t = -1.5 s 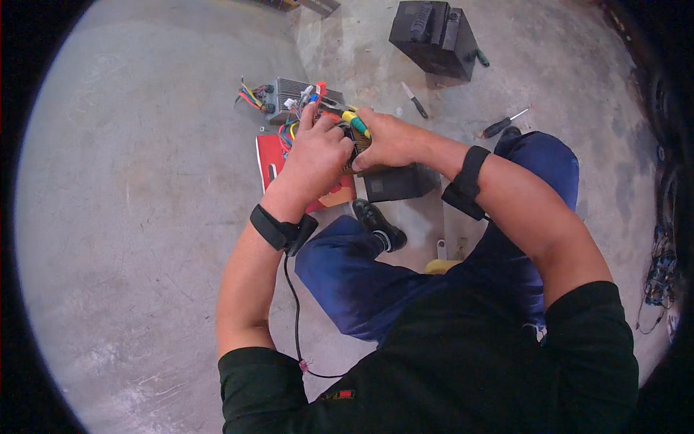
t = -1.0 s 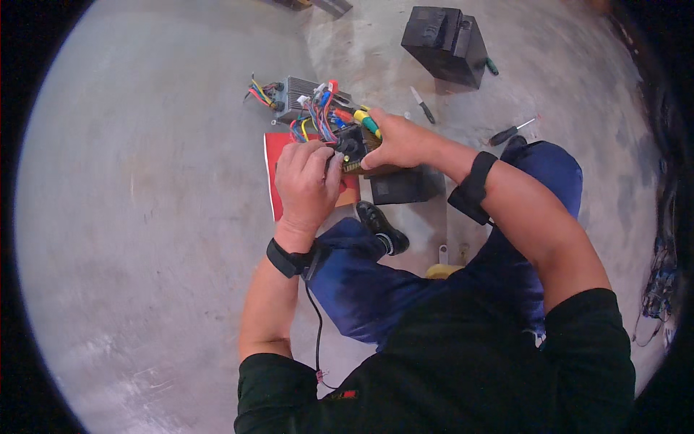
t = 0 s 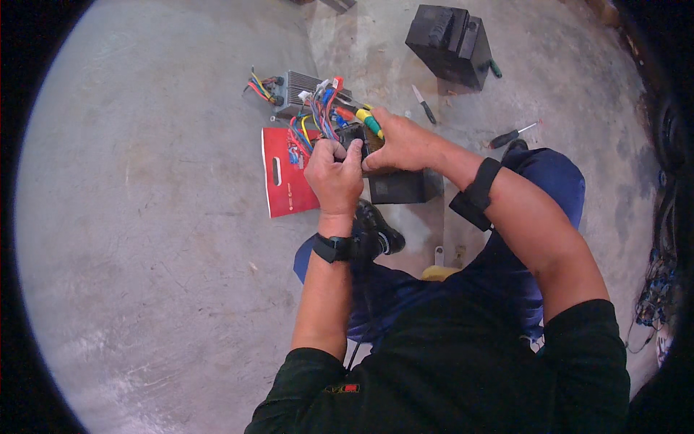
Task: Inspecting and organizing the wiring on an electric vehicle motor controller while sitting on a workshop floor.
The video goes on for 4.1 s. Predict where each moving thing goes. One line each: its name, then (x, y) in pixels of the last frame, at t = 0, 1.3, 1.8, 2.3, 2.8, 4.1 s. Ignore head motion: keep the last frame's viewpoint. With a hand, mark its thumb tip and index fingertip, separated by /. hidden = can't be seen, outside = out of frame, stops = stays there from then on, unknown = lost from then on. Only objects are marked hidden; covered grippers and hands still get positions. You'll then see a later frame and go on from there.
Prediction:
black and gold finned motor controller with colored wires: (349, 141) (356, 149) (366, 160) (367, 156) stops
pliers with green and yellow handles: (367, 118) (379, 116) (457, 73) (434, 100) (432, 103) (410, 107)
left hand: (357, 143)/(341, 158) (345, 150)/(331, 130) (353, 145)/(334, 126) stops
right hand: (367, 166)/(378, 123) (377, 163)/(384, 121) (461, 89)/(453, 77) (448, 108)/(438, 106) (441, 94)/(424, 88) (427, 140)/(409, 121)

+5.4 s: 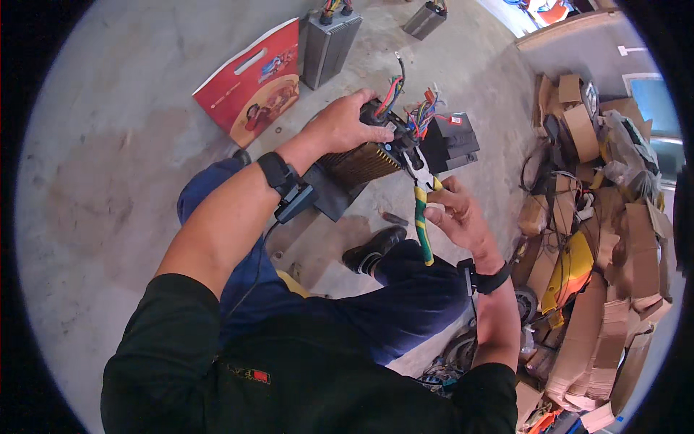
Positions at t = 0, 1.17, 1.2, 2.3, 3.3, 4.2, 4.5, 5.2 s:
pliers with green and yellow handles: (426, 193) (456, 263) (457, 263) (423, 178) (422, 169) (426, 168) (423, 169) (419, 169)
left hand: (389, 136)/(373, 99) (377, 129)/(372, 97) (376, 129)/(370, 96) (376, 134)/(369, 103) (389, 148)/(369, 102) (388, 148)/(379, 112) (386, 149)/(383, 113) (384, 148)/(369, 102)
right hand: (428, 210)/(427, 202) (466, 278)/(455, 267) (468, 278)/(457, 266) (443, 181)/(448, 178) (429, 172)/(440, 156) (429, 163)/(452, 161) (423, 173)/(446, 158) (417, 186)/(432, 142)

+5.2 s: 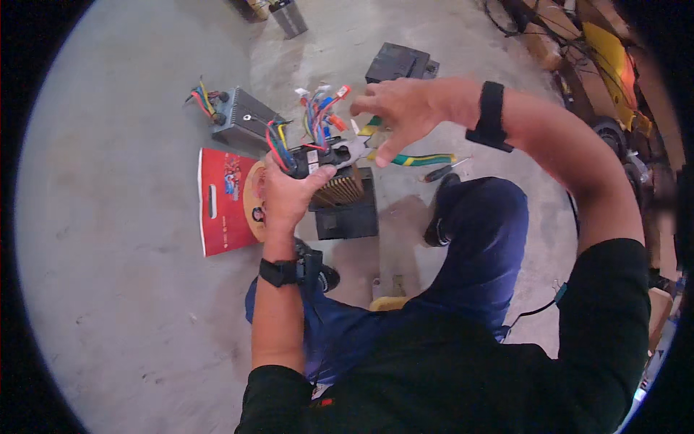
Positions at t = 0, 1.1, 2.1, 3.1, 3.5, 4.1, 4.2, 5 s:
pliers with green and yellow handles: (376, 148) (382, 150) (382, 156) (387, 156) (387, 154) (388, 161) (387, 162) (366, 180)
left hand: (332, 167)/(291, 147) (339, 171)/(295, 149) (323, 148)/(300, 149) (343, 167)/(294, 149) (345, 181)/(297, 147) (339, 157)/(295, 132) (342, 155)/(304, 133) (339, 147)/(309, 136)
right hand: (386, 165)/(365, 113) (359, 161)/(389, 130) (356, 157)/(406, 135) (394, 174)/(365, 133) (398, 163)/(378, 135) (391, 172)/(387, 141) (390, 173)/(386, 142) (358, 197)/(386, 165)

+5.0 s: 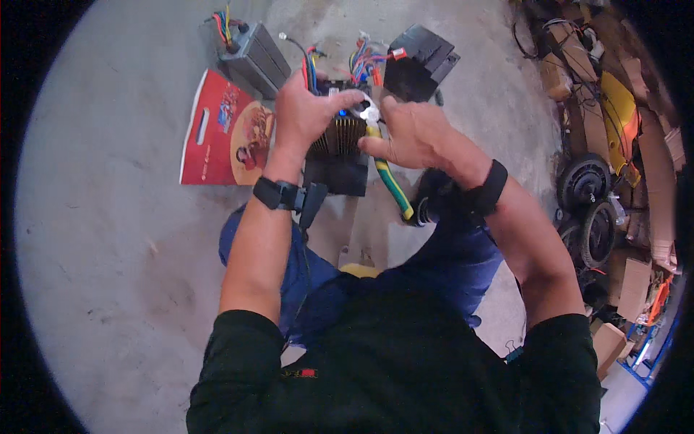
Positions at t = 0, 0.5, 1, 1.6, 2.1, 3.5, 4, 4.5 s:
pliers with green and yellow handles: (376, 132) (397, 141) (435, 97) (419, 107) (412, 110) (407, 113) (415, 109) (414, 111)
left hand: (358, 95)/(330, 78) (356, 101)/(319, 84) (331, 91)/(310, 79) (324, 88)/(309, 76) (328, 90)/(306, 74) (321, 94)/(294, 65) (352, 129)/(351, 121) (352, 131)/(347, 126)
right hand: (366, 145)/(397, 124) (377, 149)/(413, 134) (430, 93)/(431, 107) (407, 112)/(412, 104) (402, 117)/(407, 108) (398, 118)/(402, 111) (405, 116)/(411, 109) (404, 117)/(408, 111)

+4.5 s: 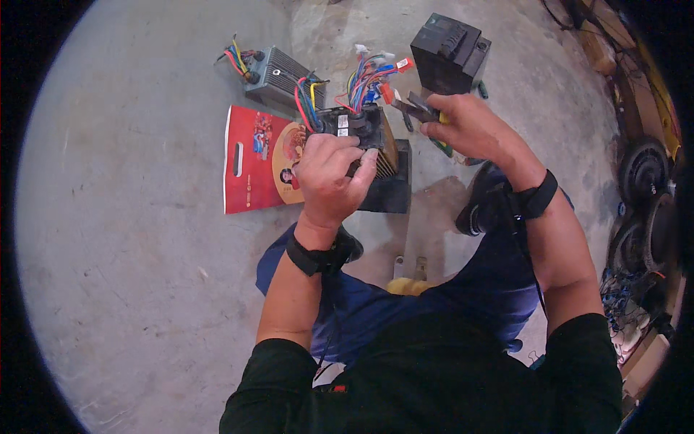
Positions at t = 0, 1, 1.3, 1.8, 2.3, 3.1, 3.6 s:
pliers with green and yellow handles: (437, 119) (407, 178) (390, 167) (420, 150) (425, 158) (440, 177) (425, 162)
left hand: (369, 155)/(360, 152) (383, 174)/(382, 161) (355, 157)/(358, 151) (406, 180)/(407, 165) (426, 185)/(425, 165) (442, 192)/(426, 190) (437, 175)/(434, 176)
right hand: (426, 129)/(431, 119) (411, 204)/(408, 187) (415, 186)/(414, 173) (443, 165)/(440, 164) (447, 214)/(433, 136) (437, 217)/(418, 159) (432, 191)/(418, 140)

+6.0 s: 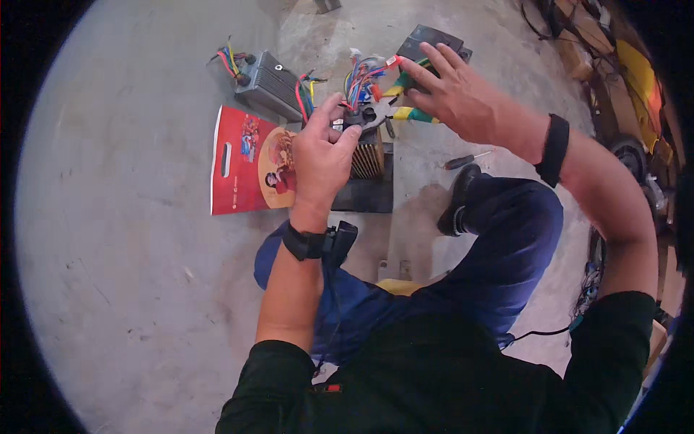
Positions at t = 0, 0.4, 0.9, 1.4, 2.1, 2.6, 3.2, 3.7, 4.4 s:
pliers with green and yellow handles: (400, 102) (398, 103) (397, 102) (399, 120) (400, 123) (401, 125) (396, 125) (399, 129) (396, 132)
left hand: (354, 129)/(335, 97) (353, 131)/(333, 95) (355, 129)/(335, 96) (348, 129)/(331, 97) (348, 129)/(336, 99) (366, 117)/(352, 92) (356, 103)/(355, 78) (354, 96)/(347, 77) (349, 92)/(340, 76)
right hand: (436, 108)/(419, 92) (440, 108)/(422, 100) (441, 106)/(426, 99) (442, 143)/(431, 123) (451, 157)/(405, 99) (445, 166)/(407, 104) (438, 166)/(404, 107) (433, 171)/(406, 114) (421, 175)/(408, 112)

